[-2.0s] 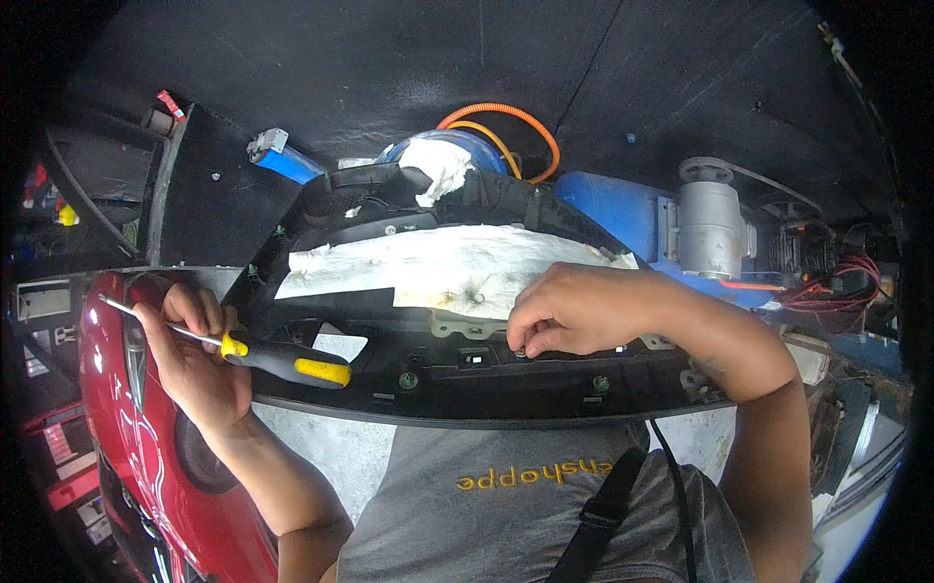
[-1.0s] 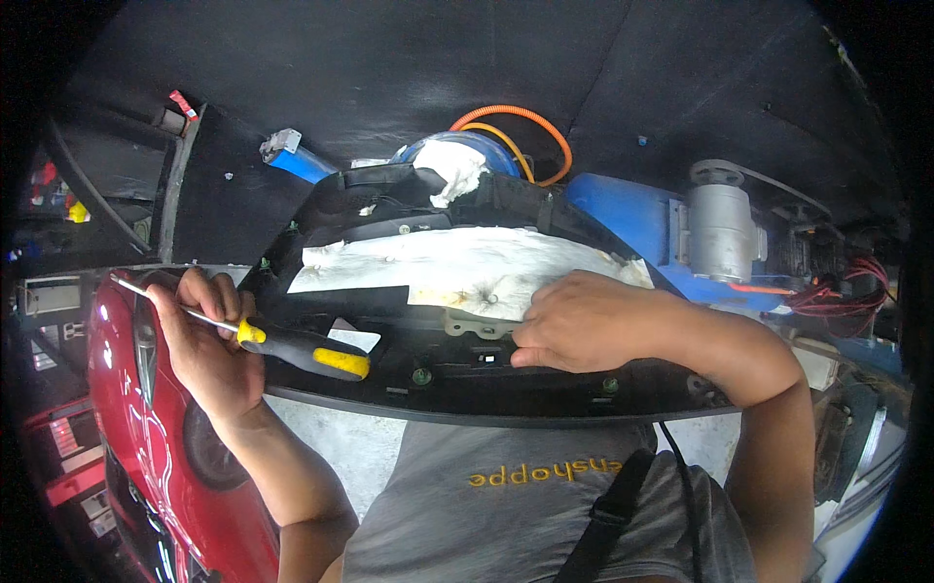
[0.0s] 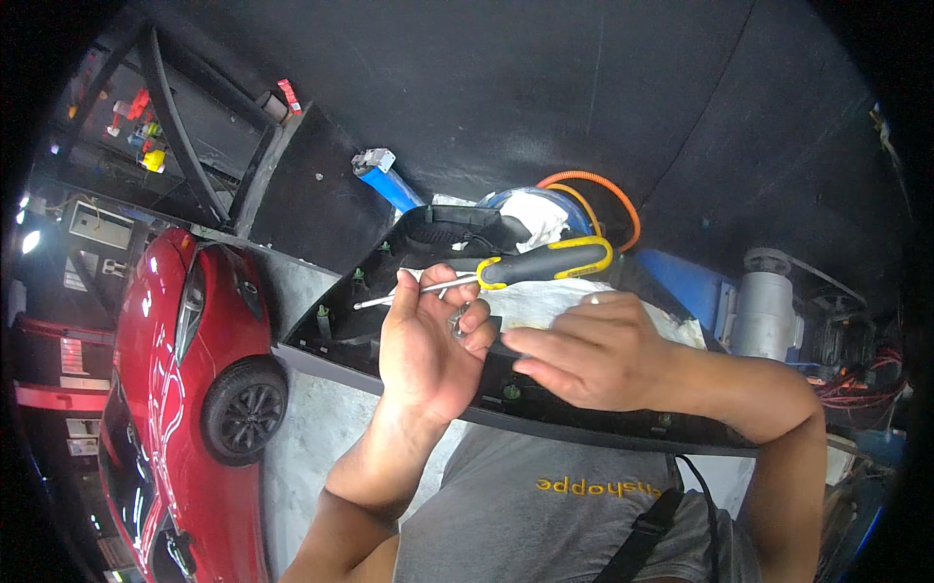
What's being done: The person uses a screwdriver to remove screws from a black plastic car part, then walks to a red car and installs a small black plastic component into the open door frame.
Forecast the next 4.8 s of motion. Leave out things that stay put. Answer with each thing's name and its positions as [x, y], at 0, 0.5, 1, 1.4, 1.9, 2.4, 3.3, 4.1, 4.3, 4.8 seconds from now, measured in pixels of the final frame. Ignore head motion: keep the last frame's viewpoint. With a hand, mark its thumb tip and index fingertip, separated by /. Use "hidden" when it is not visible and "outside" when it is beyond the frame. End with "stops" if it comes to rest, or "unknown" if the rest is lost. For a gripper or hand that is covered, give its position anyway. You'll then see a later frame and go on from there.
yellow and black screwdriver: [499, 271] [513, 271] [353, 281] [355, 284] [360, 282] [364, 280] [367, 280] [416, 282] [426, 283] [429, 307]
handful of small silver screws: [457, 321] [394, 329] [341, 336] [345, 338] [347, 334] [349, 331] [350, 329] [389, 323] [399, 324] [450, 332]
left hand: [401, 273]/[443, 274] [395, 267]/[463, 274] [280, 311]/[315, 299] [283, 308]/[318, 298] unknown
right hand: [524, 371]/[520, 339] [469, 341]/[473, 329] [516, 371]/[512, 369] [499, 386]/[505, 387] [513, 390]/[514, 384] [517, 393]/[518, 386] [506, 394]/[516, 380] [498, 388]/[521, 376] [487, 367]/[513, 352] [467, 362]/[466, 351]

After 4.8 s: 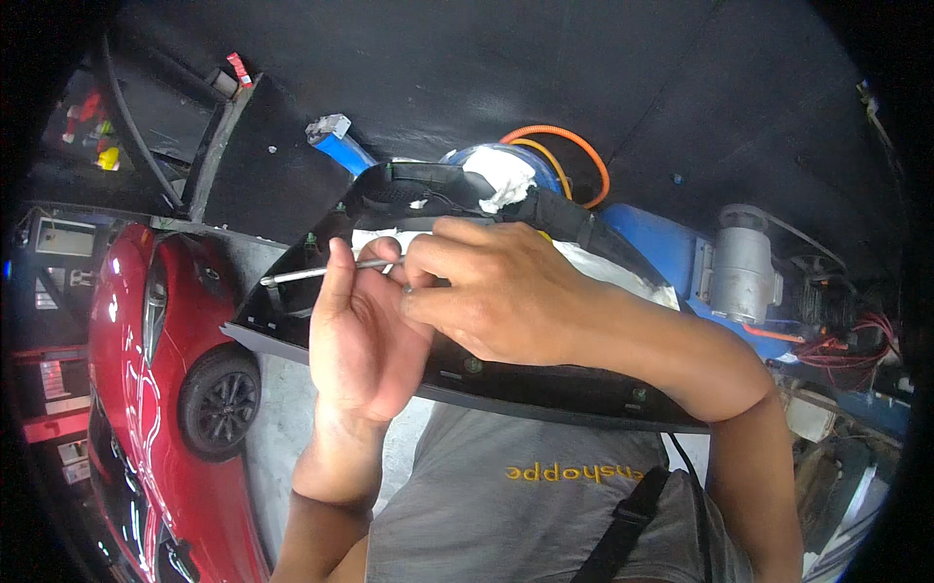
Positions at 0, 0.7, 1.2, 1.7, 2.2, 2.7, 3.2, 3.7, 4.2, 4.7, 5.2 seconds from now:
yellow and black screwdriver: [382, 264] [390, 326] [379, 350] [370, 341] [373, 340] [372, 342] [376, 336] [379, 336] [406, 254] [435, 248] [395, 271]
handful of small silver screws: [409, 291] hidden hidden hidden hidden hidden hidden hidden [378, 299] [405, 293] [407, 312]
small silver screw: hidden [588, 302] [625, 362] [619, 361] [620, 359] [622, 364] hidden hidden hidden hidden hidden
left hand: [329, 240]/[386, 250] [290, 288]/[339, 303] [282, 271]/[329, 323] [279, 269]/[324, 319] [282, 265]/[326, 316] [281, 266]/[325, 319] [281, 261]/[328, 315] [283, 260]/[329, 314] [305, 269]/[350, 263] [320, 257]/[383, 252] [341, 258]/[410, 244]
right hand: [431, 325]/[429, 312] [591, 302]/[579, 299] [636, 364]/[624, 358] [623, 361]/[611, 359] [622, 364]/[616, 362] [631, 369]/[623, 360] [614, 371]/[634, 362] [625, 365]/[633, 358] [620, 377]/[642, 362] [499, 334]/[504, 307] [443, 313]/[428, 291]

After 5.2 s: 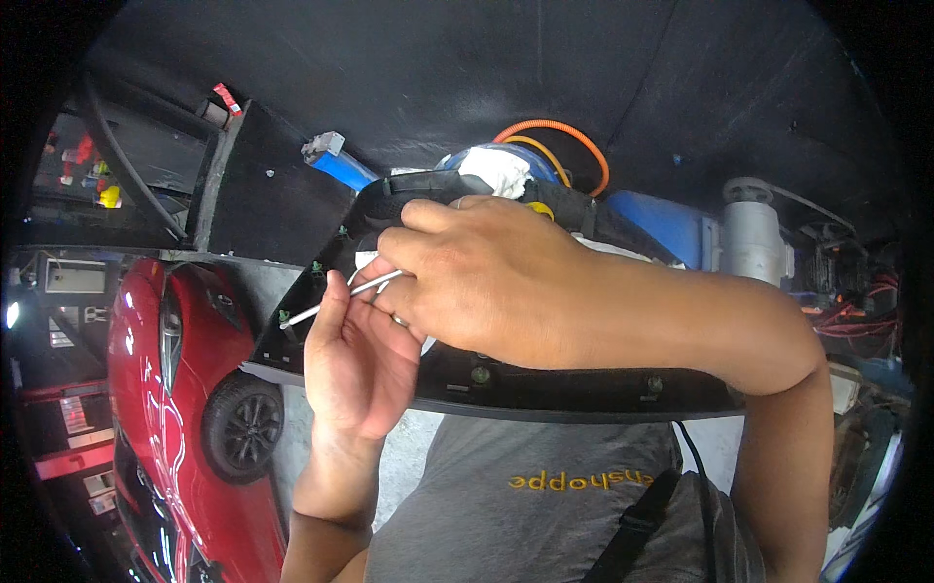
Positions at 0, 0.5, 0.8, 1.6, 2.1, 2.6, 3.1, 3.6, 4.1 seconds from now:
yellow and black screwdriver: [382, 280] [343, 255] [348, 267] [355, 267] [361, 265] [267, 428] hidden hidden hidden
black car door panel with white padding: [511, 299] [511, 299] [511, 299] [511, 299] [511, 299] [511, 299] [483, 291] stops
handful of small silver screws: [398, 319] [339, 313] [342, 322] [344, 322] [347, 319] hidden hidden hidden hidden
small silver screw: hidden [520, 290] [505, 334] stops
left hand: [329, 272]/[395, 251] [268, 310]/[303, 284] [272, 314]/[305, 291] [272, 313]/[309, 292] [276, 309]/[316, 286] [168, 375]/[206, 416] [434, 402]/[428, 410] [493, 348]/[479, 343] [489, 349]/[471, 339]
right hand: [432, 316]/[415, 295] [525, 293]/[514, 290] [506, 331]/[503, 332] [516, 335]/[518, 331] [507, 338]/[518, 331] [494, 340]/[514, 327] [518, 340]/[505, 325] [512, 333]/[506, 325] [509, 340]/[512, 332]

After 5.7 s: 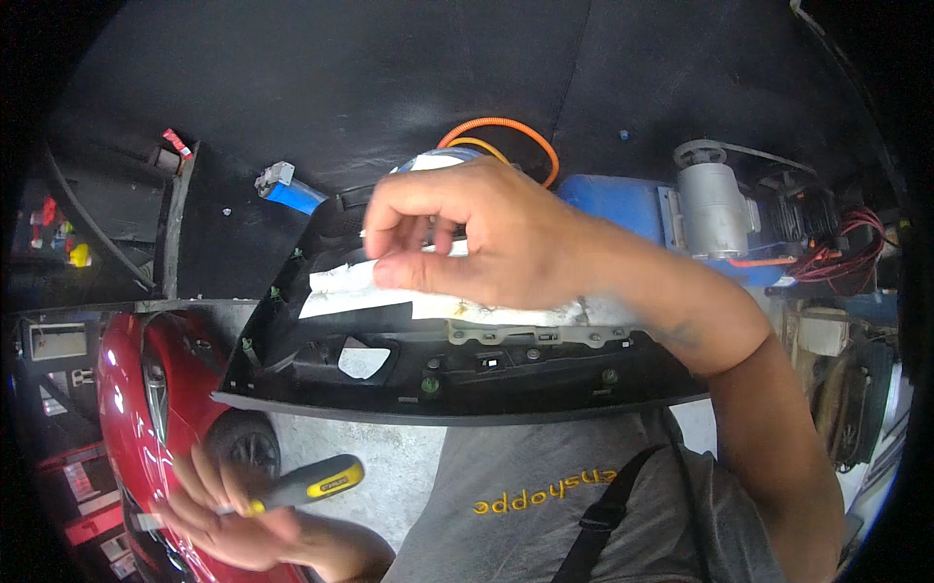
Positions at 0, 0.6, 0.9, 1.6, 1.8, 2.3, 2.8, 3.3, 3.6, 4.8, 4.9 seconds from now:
yellow and black screwdriver: [270, 497] [436, 409] [443, 408] [404, 409] [333, 489] [346, 433] hidden hidden hidden [288, 434] [288, 433]
black car door panel with white padding: [467, 303] [467, 303] [467, 303] [467, 303] [467, 303] [513, 293] [511, 294] [511, 300] stops
small silver screw: hidden hidden hidden [440, 199] [564, 207] [628, 270] [670, 318] [644, 338] [644, 339] hidden hidden
left hand: [161, 496]/[214, 521] [319, 321]/[359, 399] [329, 316]/[367, 396] [300, 319]/[337, 379] [232, 405]/[290, 459] [372, 437]/[348, 395] [338, 431]/[310, 405] stops
right hand: [380, 297]/[391, 270] [414, 364]/[417, 328] [427, 363]/[428, 332] [455, 222]/[467, 210] [577, 206]/[577, 211] [682, 289]/[680, 282] [668, 331]/[660, 322] [650, 344]/[638, 335] [652, 343]/[644, 334] [629, 351]/[647, 343] [627, 347]/[651, 342]

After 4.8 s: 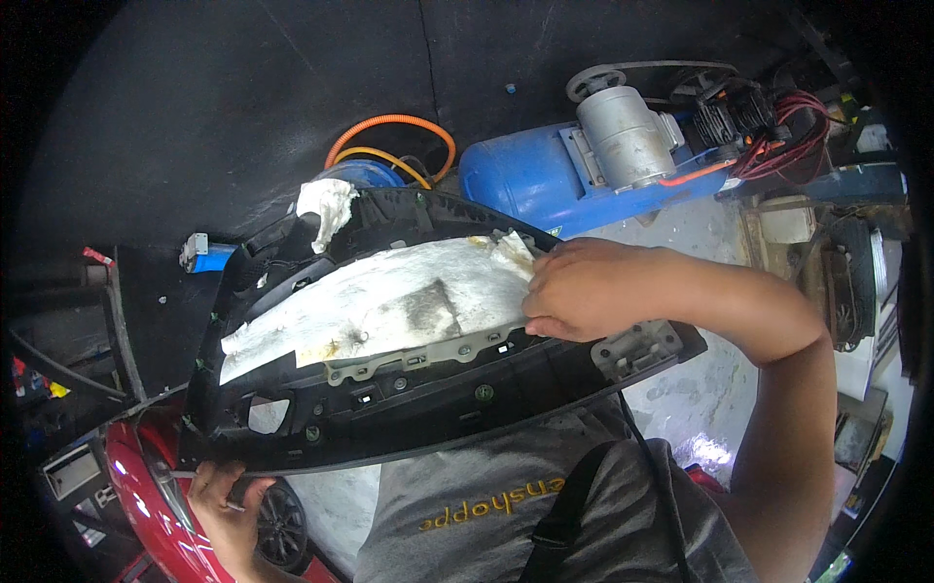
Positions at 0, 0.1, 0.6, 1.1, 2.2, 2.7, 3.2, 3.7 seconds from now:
yellow and black screwdriver: [233, 506] [234, 505] [230, 502] [195, 489] [395, 356] [404, 369] [275, 453] [222, 487]
black car door panel with white padding: [394, 318] [395, 318] [394, 318] [395, 318] [338, 337] [338, 337] [338, 337] [395, 308]
small silver screw: hidden hidden hidden hidden hidden hidden [518, 230] [598, 290]
left hand: [272, 487]/[239, 474] [271, 487]/[239, 473] [270, 486]/[238, 471] [252, 492]/[228, 471] [416, 340]/[456, 341] [425, 358]/[444, 298] [259, 487]/[297, 431] [271, 491]/[249, 461]
right hand: [539, 336]/[564, 318] [535, 333]/[569, 315] [541, 340]/[556, 316] [536, 342]/[563, 319] [441, 420]/[421, 396] [459, 423]/[429, 402] [531, 245]/[523, 233] [602, 287]/[598, 290]

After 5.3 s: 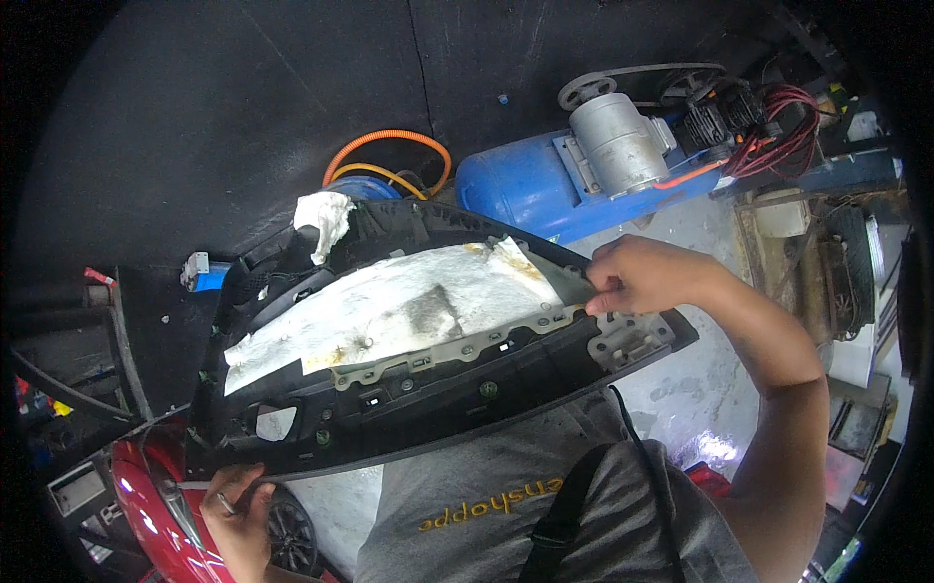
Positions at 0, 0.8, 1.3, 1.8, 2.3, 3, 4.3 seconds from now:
yellow and black screwdriver: [226, 504] [226, 504] [198, 531] [204, 416] [301, 337] [665, 171] [613, 217]
black car door panel with white padding: [397, 324] [395, 323] [362, 343] [362, 343] [362, 343] [389, 341] [370, 344]
small silver screw: [593, 309] [596, 304] [608, 300] hidden hidden hidden [587, 361]
left hand: [268, 492]/[257, 474] [271, 496]/[257, 477] [178, 512]/[177, 472] [118, 495]/[120, 432] [181, 424]/[245, 316] [362, 484]/[299, 485] [288, 467]/[260, 462]
right hand: [600, 309]/[616, 296] [598, 306]/[609, 298] [608, 309]/[613, 297] [510, 307]/[489, 262] [428, 258]/[369, 169] [719, 91]/[678, 82] [661, 113]/[588, 120]

